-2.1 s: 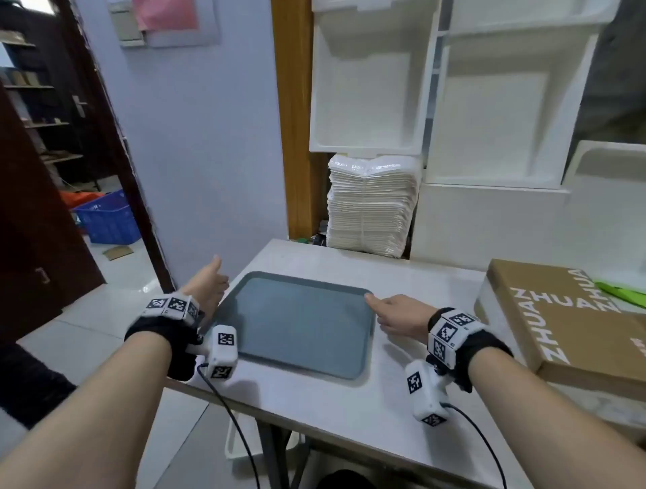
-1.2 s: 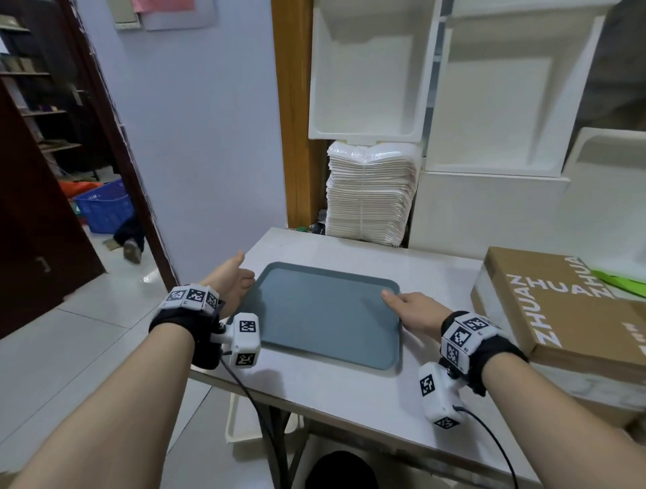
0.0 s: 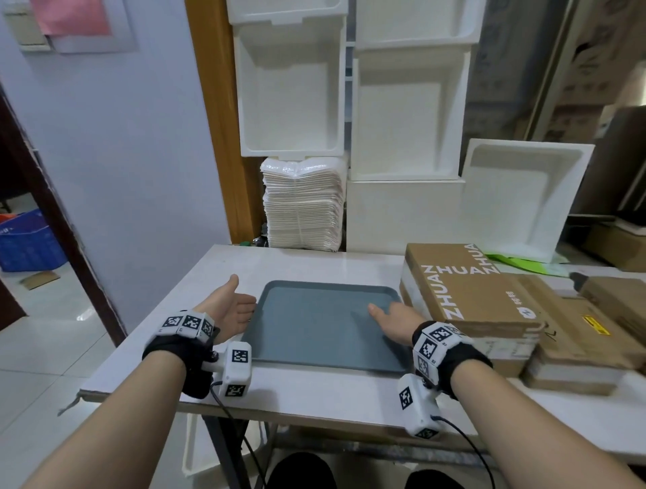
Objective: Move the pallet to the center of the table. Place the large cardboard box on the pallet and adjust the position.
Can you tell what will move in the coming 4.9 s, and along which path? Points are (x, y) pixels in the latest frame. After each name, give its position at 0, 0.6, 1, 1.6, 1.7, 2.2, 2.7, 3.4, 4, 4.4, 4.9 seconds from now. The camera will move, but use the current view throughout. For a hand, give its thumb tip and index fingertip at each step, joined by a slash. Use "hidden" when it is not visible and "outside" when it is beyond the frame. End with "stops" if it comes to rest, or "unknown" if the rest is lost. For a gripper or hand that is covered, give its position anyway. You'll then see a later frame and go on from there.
gray-blue plastic tray: (326, 325) (343, 325) (361, 355) stops
large ZHUAN cardboard box: (469, 302) (469, 302) (469, 302) (469, 302) (469, 302) (481, 298) (399, 278) (352, 289) (354, 287) (346, 285) (349, 290)
left hand: (237, 277)/(250, 304) (257, 270)/(265, 294) (315, 232)/(325, 257) (411, 235)/(415, 263) (418, 241)/(421, 269) (445, 232)/(468, 266) (359, 214)/(388, 252) (311, 240)/(343, 271) (301, 234)/(309, 263) (314, 224)/(334, 256) (321, 224)/(336, 256)
right hand: (371, 305)/(390, 320) (390, 298)/(408, 310) (411, 248)/(424, 258) (527, 255)/(531, 279) (540, 264)/(536, 286) (535, 252)/(524, 275) (444, 231)/(425, 267) (393, 255)/(385, 286) (391, 221)/(395, 242) (380, 225)/(375, 255) (397, 235)/(394, 259)

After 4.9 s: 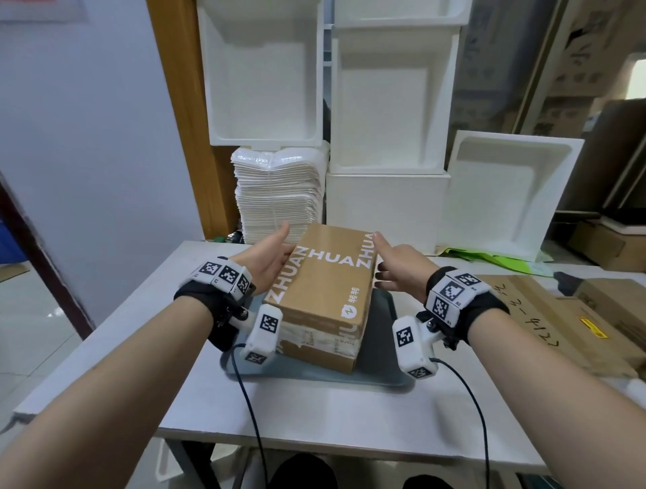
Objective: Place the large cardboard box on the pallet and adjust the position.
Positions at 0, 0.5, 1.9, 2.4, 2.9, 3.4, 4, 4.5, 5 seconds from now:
left hand: (292, 224)/(310, 258) (235, 259)/(247, 291) (250, 235)/(284, 267) (245, 262)/(273, 288) (232, 242)/(266, 278) (228, 243)/(258, 279) (227, 267)/(270, 284) (231, 256)/(282, 277) (227, 287)/(276, 303)
right hand: (376, 235)/(373, 261) (367, 217)/(367, 237) (391, 240)/(383, 260) (387, 225)/(379, 248) (392, 232)/(380, 268) (397, 243)/(383, 270) (393, 247)/(358, 270) (399, 264)/(365, 279) (405, 298)/(375, 306)

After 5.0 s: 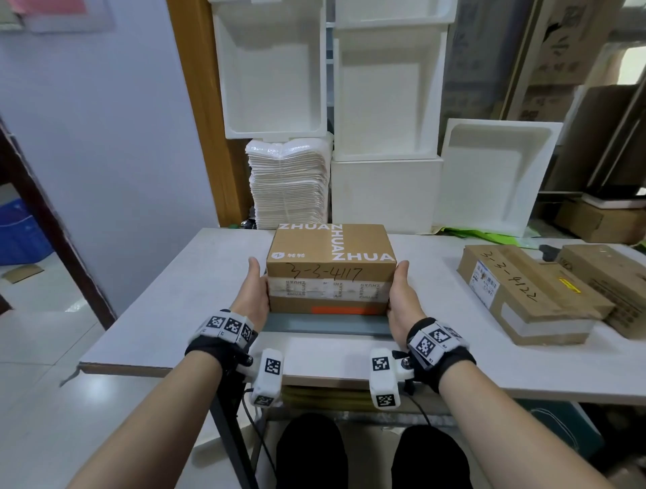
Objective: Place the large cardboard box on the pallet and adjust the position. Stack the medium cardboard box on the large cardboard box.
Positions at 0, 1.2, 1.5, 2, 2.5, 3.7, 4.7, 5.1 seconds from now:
large ZHUAN cardboard box: (330, 269) (330, 276) (378, 284) stops
medium cardboard box marked 3-3-4122: (520, 292) (520, 292) (520, 292) (520, 292) (520, 292) (520, 292) (527, 293) (535, 282)
left hand: (252, 256)/(293, 272) (235, 258)/(270, 276) (207, 259)/(233, 277) (238, 259)/(263, 282) (266, 258)/(284, 281) (446, 144)/(453, 181) (510, 257)/(518, 282) (517, 238)/(539, 263)
right hand: (405, 260)/(379, 272) (416, 263)/(383, 277) (430, 263)/(411, 281) (435, 267)/(410, 282) (462, 265)/(433, 283) (642, 221)/(576, 247) (629, 275)/(563, 294) (614, 270)/(573, 286)

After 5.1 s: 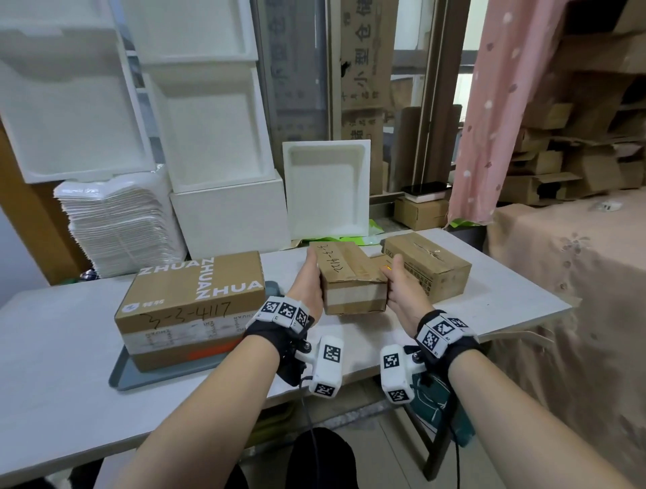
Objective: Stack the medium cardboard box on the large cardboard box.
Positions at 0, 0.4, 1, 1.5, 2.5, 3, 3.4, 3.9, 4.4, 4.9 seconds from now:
medium cardboard box marked 3-3-4122: (348, 276) (313, 239) (196, 254) (184, 266) (197, 253) (190, 254) (191, 253) (187, 249) (183, 257) (184, 254)
left hand: (316, 243)/(345, 260) (266, 204)/(307, 223) (123, 209)/(192, 230) (105, 226)/(152, 248) (118, 206)/(149, 226) (80, 219)/(123, 244) (79, 212)/(121, 241) (91, 208)/(144, 232) (82, 228)/(142, 244) (86, 230)/(144, 241)
right hand: (395, 255)/(371, 274) (366, 214)/(337, 238) (230, 222)/(231, 253) (210, 233)/(213, 244) (212, 264)/(221, 225) (240, 250)/(249, 219) (249, 208)/(262, 222) (249, 200)/(227, 230) (245, 199)/(229, 234) (238, 209)/(234, 230)

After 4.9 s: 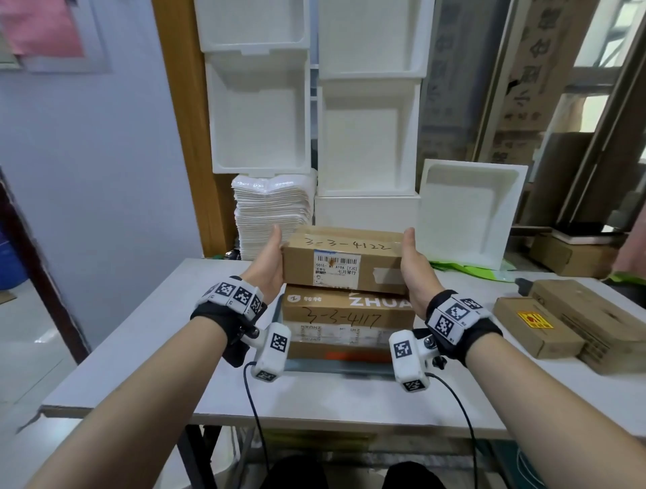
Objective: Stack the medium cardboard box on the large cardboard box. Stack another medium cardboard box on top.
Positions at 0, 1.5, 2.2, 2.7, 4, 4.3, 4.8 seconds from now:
medium cardboard box marked 3-3-4122: (344, 259) (345, 266) (345, 266) (358, 270) stops
left hand: (276, 223)/(312, 240) (281, 237)/(313, 247) (277, 234)/(312, 252) (260, 208)/(271, 228) (534, 237)/(517, 258) (572, 262)/(555, 283) (587, 283)/(578, 301)
right hand: (408, 226)/(386, 243) (407, 235)/(390, 249) (408, 233)/(391, 246) (435, 223)/(425, 238) (625, 288)/(593, 307) outside/(645, 306) outside

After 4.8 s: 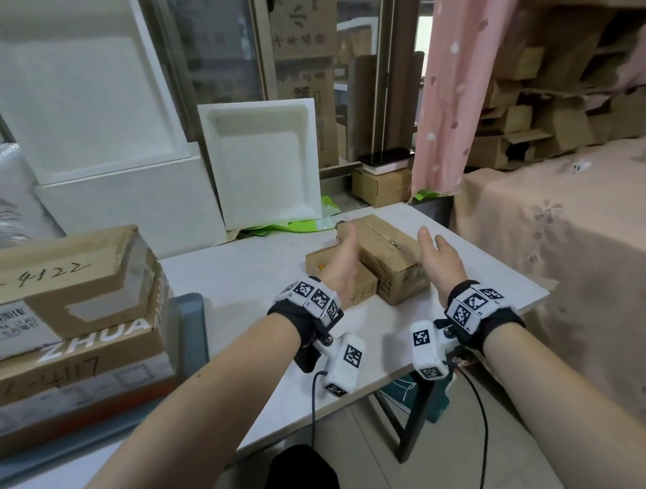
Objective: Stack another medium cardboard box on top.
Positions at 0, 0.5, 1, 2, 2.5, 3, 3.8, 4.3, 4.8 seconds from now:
medium plain brown cardboard box: (388, 256) (365, 256) (323, 248) (56, 189) outside outside outside outside outside
small box with yellow sticker: (341, 274) (292, 281) (264, 319) stops
left hand: (356, 225)/(364, 243) (340, 228)/(360, 242) (286, 221)/(319, 231) outside/(28, 158) outside outside outside outside outside
right hand: (423, 225)/(435, 234) (387, 255)/(382, 258) (334, 248)/(335, 242) (75, 168)/(103, 184) outside outside outside outside (25, 209)/(47, 165)

